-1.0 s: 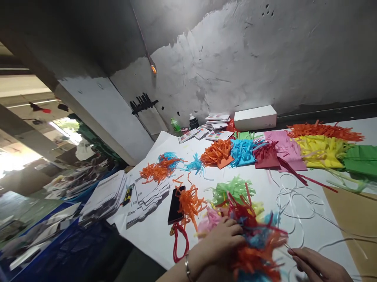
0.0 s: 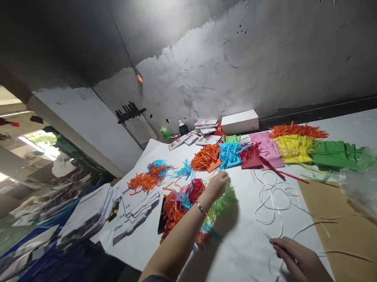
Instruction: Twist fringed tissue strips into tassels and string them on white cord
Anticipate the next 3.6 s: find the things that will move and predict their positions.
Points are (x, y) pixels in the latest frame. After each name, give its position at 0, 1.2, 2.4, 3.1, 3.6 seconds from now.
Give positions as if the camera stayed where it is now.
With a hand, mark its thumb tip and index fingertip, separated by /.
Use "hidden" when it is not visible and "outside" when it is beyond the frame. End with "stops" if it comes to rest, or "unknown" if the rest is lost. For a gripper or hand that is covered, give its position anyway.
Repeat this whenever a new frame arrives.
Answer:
green tissue tassel: (224, 199) (297, 269) (318, 271) (308, 275) (307, 275)
long white cord: (273, 200) (284, 203) stops
thin metal needle: (267, 237) hidden (318, 264) (303, 269) (302, 265)
left hand: (231, 186)/(231, 183) (282, 263)/(285, 267) (277, 265)/(288, 261) (288, 263)/(287, 265) (288, 264)/(288, 264)
right hand: (279, 251)/(271, 247) (307, 272)/(297, 274) (326, 266)/(314, 262) outside/(307, 274) outside/(307, 275)

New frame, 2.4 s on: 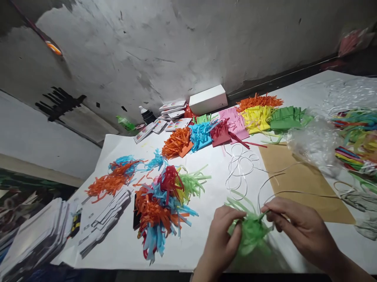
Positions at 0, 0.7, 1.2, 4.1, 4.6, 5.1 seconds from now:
green tissue tassel: (250, 230) (245, 233) (245, 233) (235, 251) stops
yellow tissue tassel: (181, 189) (181, 189) (181, 189) (175, 177) (248, 237) (247, 233)
thin metal needle: (263, 214) (253, 221) (253, 219) hidden (248, 207) (248, 206)
left hand: (238, 223)/(246, 217) (244, 220)/(245, 220) (243, 221)/(246, 219) (166, 166)/(169, 169) (246, 213)/(240, 210) (243, 209)/(239, 211)
right hand: (268, 214)/(260, 214) (265, 232)/(256, 224) (265, 230)/(255, 225) unknown

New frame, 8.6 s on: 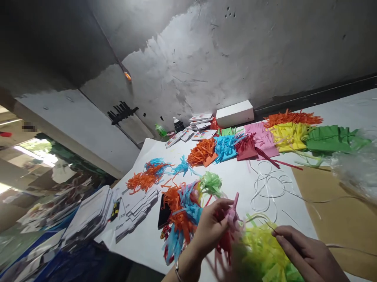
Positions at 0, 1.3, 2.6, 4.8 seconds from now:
pink tissue tassel: (233, 221) (256, 229) (259, 231) (259, 231)
dark red tissue tassel: (224, 243) (237, 233) (264, 254) (259, 268)
light blue tissue tassel: (191, 204) (191, 204) (191, 204) (201, 224)
left hand: (233, 211)/(234, 207) (267, 245)/(276, 234) (261, 222)/(262, 228) (200, 199)/(203, 196)
right hand: (280, 238)/(274, 239) (275, 231)/(266, 226) (279, 242)/(276, 251) unknown

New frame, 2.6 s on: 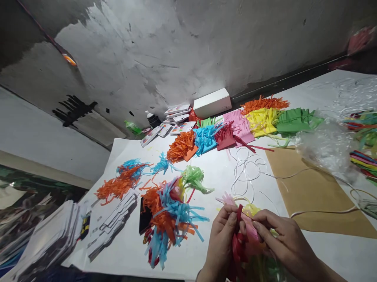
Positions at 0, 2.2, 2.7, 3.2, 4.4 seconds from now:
dark red tissue tassel: (237, 243) (234, 257) stops
light blue tissue tassel: (177, 208) (181, 223) (174, 200) (184, 212) (227, 231)
left hand: (237, 211)/(239, 214) (179, 197)/(182, 194) (152, 186)/(153, 180) (189, 198)/(191, 200) (228, 217)/(237, 224)

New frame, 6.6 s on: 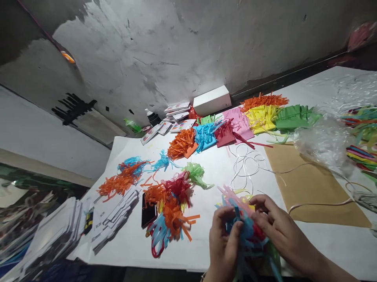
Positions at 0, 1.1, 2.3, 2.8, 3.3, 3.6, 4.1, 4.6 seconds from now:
light blue tissue tassel: (244, 239) (245, 246) hidden hidden (236, 221) stops
orange tissue tassel: (174, 217) (174, 217) (172, 220) (168, 222) (230, 253) (244, 255) (238, 257) (238, 257)
left hand: (239, 223)/(236, 212) (243, 229)/(246, 230) (162, 204)/(164, 200) (158, 206)/(160, 203) (224, 227)/(226, 224) (242, 234)/(242, 229) (233, 226)/(235, 229) (232, 228)/(234, 230)
right hand: (250, 212)/(245, 212) (247, 225)/(236, 214) unknown

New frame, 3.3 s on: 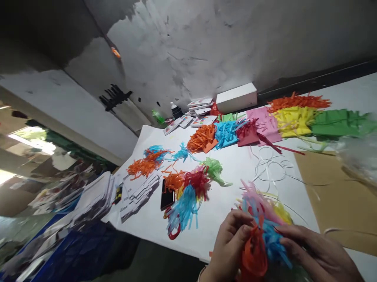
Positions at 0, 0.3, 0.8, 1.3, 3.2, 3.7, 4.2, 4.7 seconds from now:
pink tissue tassel: (259, 202) (259, 202) (259, 202) (259, 202) hidden (322, 191) stops
light blue tissue tassel: (272, 237) (272, 237) (272, 237) (272, 237) hidden (301, 191) stops
orange tissue tassel: (253, 255) (278, 259) (270, 257) (269, 257) hidden (278, 196) stops
green tissue tassel: (213, 169) (213, 169) (213, 169) (213, 169) (213, 169) (214, 169) (238, 185) (262, 224)
long white cord: (272, 172) (277, 165) (277, 165) (276, 165) hidden hidden (270, 160) (275, 161)
left hand: (250, 227)/(251, 224) (271, 239)/(269, 234) (260, 228)/(261, 231) (259, 229)/(259, 233) (219, 201)/(225, 197) (210, 173)/(212, 170) (236, 202)/(245, 201) (250, 233)/(262, 237)
right hand: (281, 241)/(270, 230) (278, 232)/(274, 241) (276, 234)/(271, 241) (275, 235)/(272, 244) unknown

